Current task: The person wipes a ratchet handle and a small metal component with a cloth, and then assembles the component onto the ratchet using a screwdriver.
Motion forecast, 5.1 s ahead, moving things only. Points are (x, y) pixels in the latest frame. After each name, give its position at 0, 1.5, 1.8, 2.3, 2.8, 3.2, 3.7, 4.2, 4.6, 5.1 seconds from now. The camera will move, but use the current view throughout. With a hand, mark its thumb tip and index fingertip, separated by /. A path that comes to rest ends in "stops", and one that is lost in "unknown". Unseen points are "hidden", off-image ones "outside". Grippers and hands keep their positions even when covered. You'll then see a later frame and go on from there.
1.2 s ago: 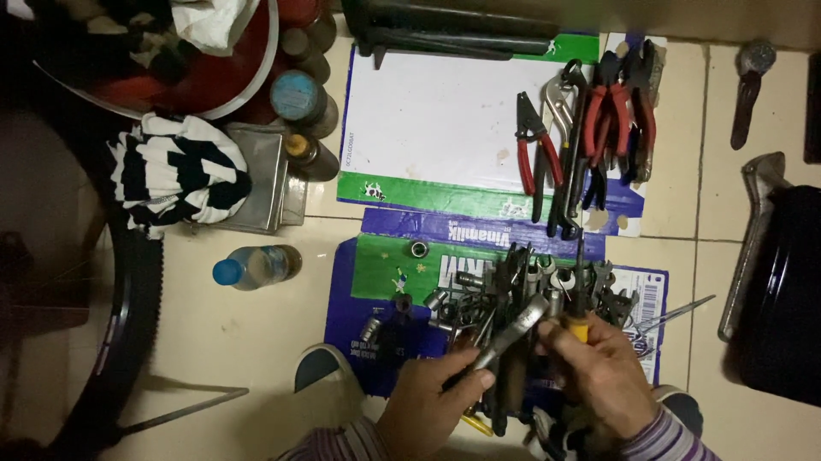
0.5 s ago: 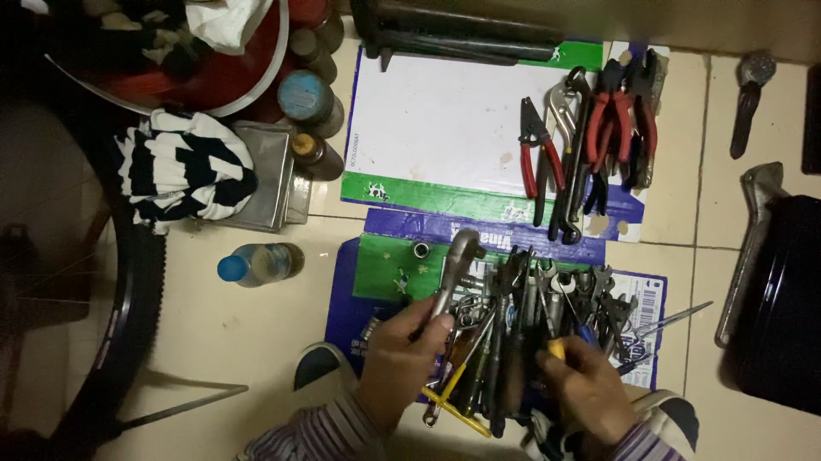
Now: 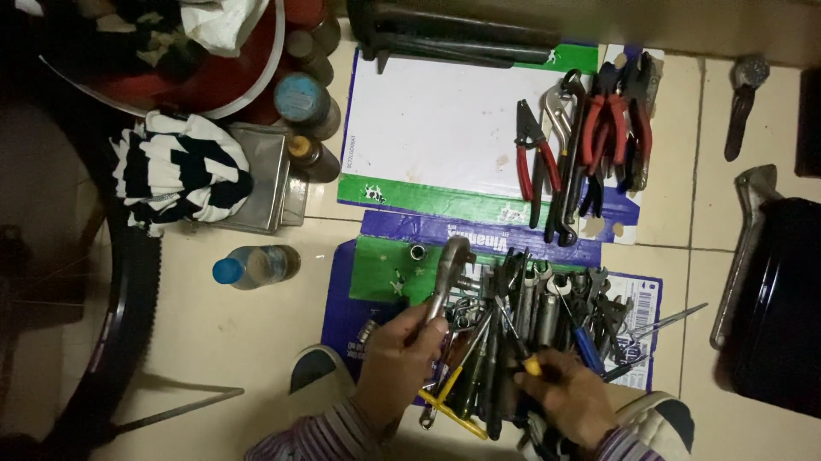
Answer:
chrome ratchet handle: (435, 305) (358, 118) (358, 114) (356, 128) (357, 134) (350, 135) stops
yellow-handled screwdriver: (530, 362) (565, 364) (569, 362) (578, 360) (578, 361) (584, 373) (592, 373) (559, 374) (556, 381) (556, 381)
small black-and-white cloth: (544, 441) (544, 441) (544, 441) (544, 441) (544, 441) (544, 441) (544, 441) (544, 441) (544, 439) (555, 404)
left hand: (439, 321)/(445, 338) (357, 150)/(349, 116) (354, 141)/(351, 113) (379, 192)/(379, 178) (358, 201)/(347, 204) (356, 199)/(337, 197) (487, 381)/(477, 368) (469, 373)/(451, 362) (467, 362)/(452, 354) (478, 370)/(470, 355)
right hand: (518, 376)/(523, 367) (555, 386)/(548, 371) (555, 365)/(553, 366) (562, 363)/(563, 362) (559, 364)/(562, 366) (573, 374)/(574, 372) (588, 374)/(590, 378) (564, 391)/(571, 378) (567, 447)/(566, 415) (603, 433)/(603, 418)

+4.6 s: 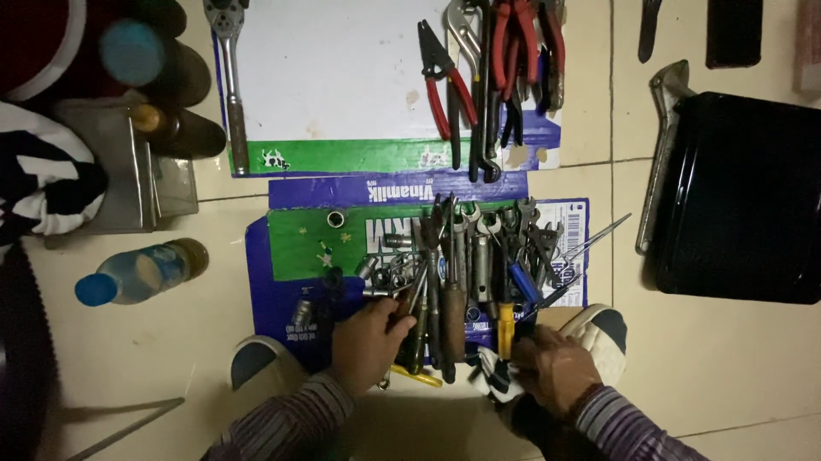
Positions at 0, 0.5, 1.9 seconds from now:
small black-and-white cloth: (498, 375) (499, 346) (519, 308)
left hand: (411, 323)/(396, 318) (421, 331)/(413, 316) (425, 374)/(391, 357)
right hand: (519, 379)/(515, 349) (544, 365)/(544, 351) (522, 322)/(535, 306)

